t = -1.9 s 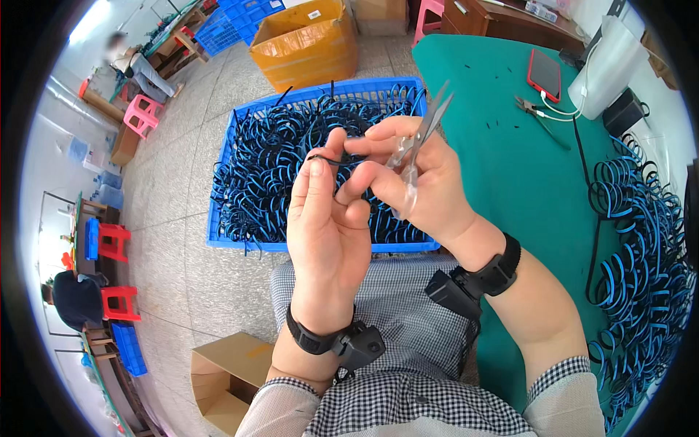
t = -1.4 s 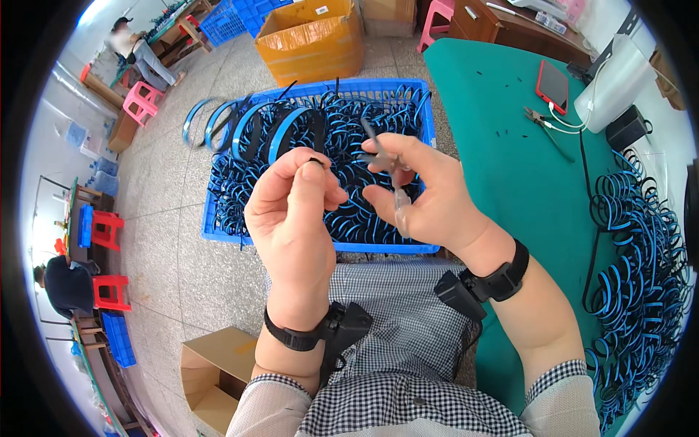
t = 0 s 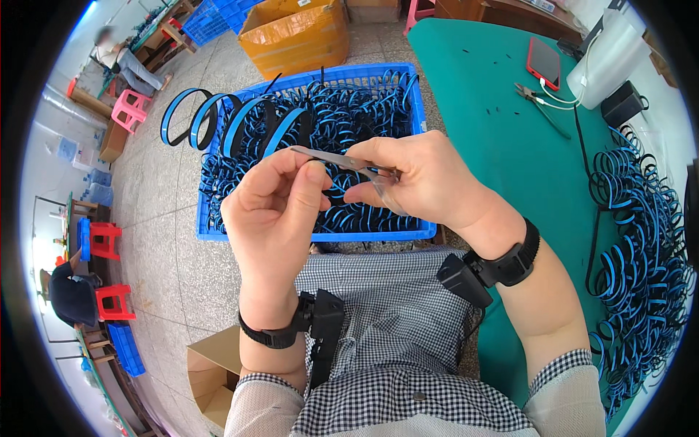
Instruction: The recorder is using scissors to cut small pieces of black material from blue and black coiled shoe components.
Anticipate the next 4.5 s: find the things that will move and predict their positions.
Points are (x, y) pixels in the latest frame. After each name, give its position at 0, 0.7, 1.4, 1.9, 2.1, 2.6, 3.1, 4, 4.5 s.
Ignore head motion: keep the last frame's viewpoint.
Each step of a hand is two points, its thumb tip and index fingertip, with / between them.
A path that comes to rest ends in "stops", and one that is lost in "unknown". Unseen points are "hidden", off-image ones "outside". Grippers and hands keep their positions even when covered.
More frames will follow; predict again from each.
scissors with clear handles: (355, 166) (385, 123) (343, 230) hidden hidden hidden (441, 213) (545, 211) (535, 218)
blue and black coiled strip: (238, 123) (273, 97) (646, 96) hidden hidden hidden hidden hidden hidden
left hand: (316, 166)/(315, 155) (316, 153)/(324, 151) (473, 115)/(473, 91) unknown
right hand: (353, 204)/(356, 165) (362, 149)/(370, 130) (371, 248)/(371, 244) (417, 218)/(419, 209) (442, 216)/(444, 209) (428, 225)/(430, 218) (438, 244)/(442, 213) (511, 228)/(531, 196) (498, 227)/(522, 199)

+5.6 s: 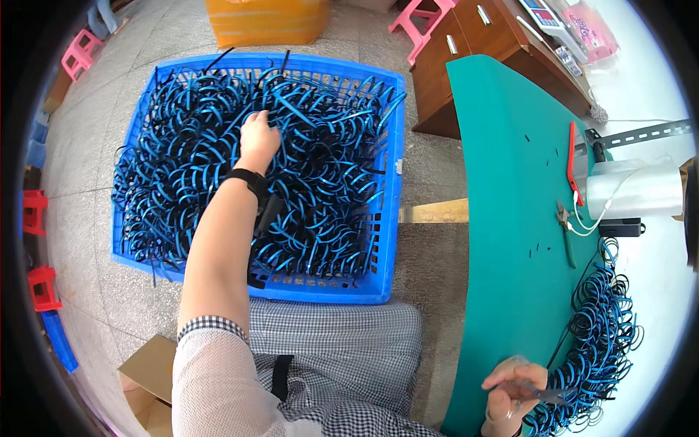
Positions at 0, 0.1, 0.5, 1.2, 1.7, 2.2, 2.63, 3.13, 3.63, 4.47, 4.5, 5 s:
scissors with clear handles: (535, 393) (539, 397) (530, 394) (539, 396) (513, 397) (494, 427) (505, 435) (503, 417) (530, 331) (558, 353) (553, 353) (560, 365)
blue and black coiled strip: hidden hidden (270, 118) outside (469, 430) outside outside (509, 423) hidden hidden hidden hidden
left hand: (274, 127)/(271, 116) (271, 137)/(267, 121) (246, 112)/(242, 105) (391, 433)/(403, 431) outside outside/(474, 424) outside outside/(492, 429) unknown
right hand: (497, 396)/(524, 364) (501, 397)/(526, 365) (482, 396)/(514, 365) (506, 421)/(530, 383) (487, 424)/(500, 395) outside/(503, 421) outside/(505, 434) outside/(504, 414) (529, 362)/(522, 314) (528, 366)/(555, 340) (525, 364)/(553, 339) (529, 358)/(557, 331)

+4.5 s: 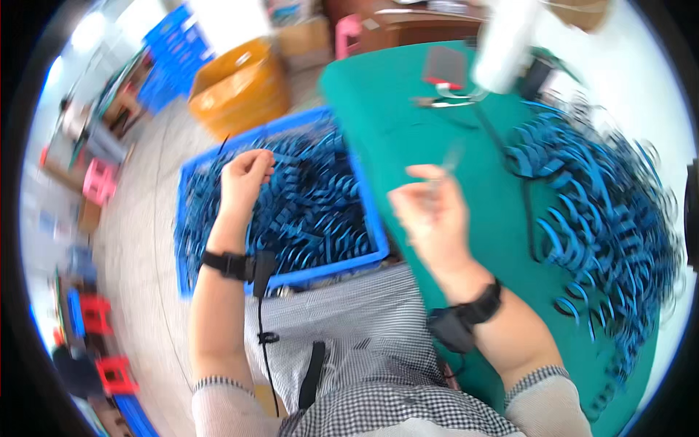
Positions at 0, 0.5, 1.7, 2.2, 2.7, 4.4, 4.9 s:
scissors with clear handles: (439, 184) (464, 192) (449, 191) (424, 201) (423, 210) (364, 264) (363, 262)
blue and black coiled strip: hidden hidden (244, 231) (329, 262) (339, 236) (236, 236) (230, 228)
left hand: (268, 156)/(273, 157) (265, 209)/(266, 215) (252, 218)/(256, 221) (337, 240)/(335, 227) (241, 242)/(239, 222) (324, 275)/(322, 259) (321, 270)/(317, 262)
right hand: (406, 199)/(422, 172) (430, 202)/(453, 175) (416, 208)/(432, 175) (388, 222)/(397, 188) (381, 222)/(391, 202) (361, 275)/(347, 235) (358, 277)/(347, 237)

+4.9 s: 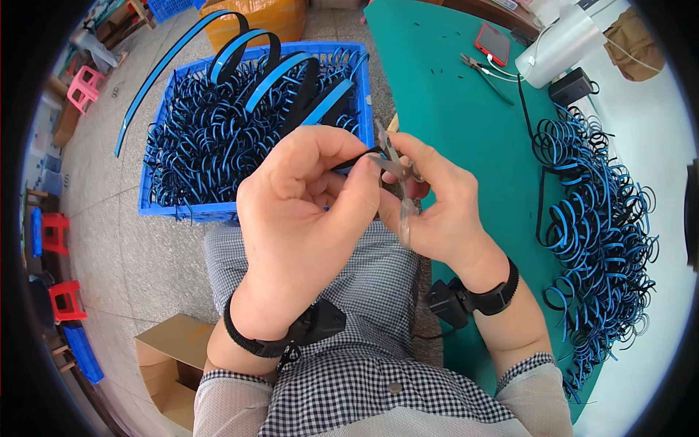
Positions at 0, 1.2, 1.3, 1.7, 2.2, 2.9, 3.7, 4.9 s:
scissors with clear handles: (396, 175) (380, 186) (379, 186) (384, 182) (461, 140) (463, 135) hidden (445, 116)
blue and black coiled strip: (253, 74) (288, 72) (288, 73) (297, 69) (305, 91) (333, 128) hidden hidden
left hand: (360, 162)/(356, 150) (346, 163)/(346, 149) (350, 167)/(349, 153) (354, 170)/(351, 154) (368, 157)/(363, 143) (385, 194)/(379, 172) (625, 174)/(645, 158) (614, 191)/(615, 174)
right hand: (380, 195)/(390, 138) (370, 223)/(368, 169) (370, 219)/(370, 167) (367, 218)/(374, 167) (398, 176)/(400, 127) (425, 163)/(417, 120) (424, 129)/(422, 140) (449, 133)/(420, 125)

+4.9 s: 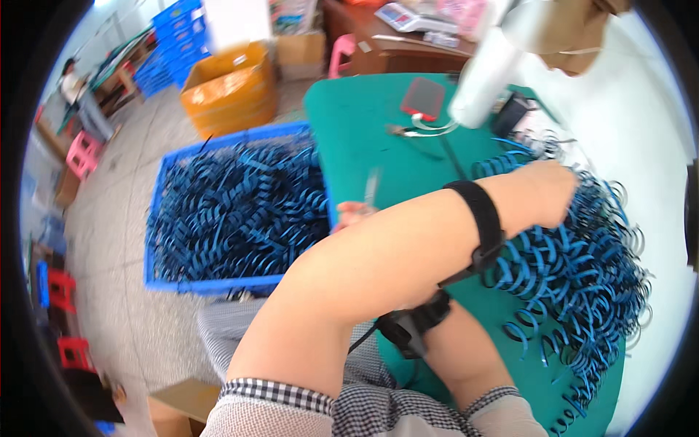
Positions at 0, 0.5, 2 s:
scissors with clear handles: (370, 194) (385, 211) (374, 231)
left hand: (559, 213)/(560, 195) (228, 212)/(229, 210) (288, 243)/(284, 244)
right hand: (373, 210)/(352, 206) (355, 231)/(368, 211) (341, 258)/(352, 225)

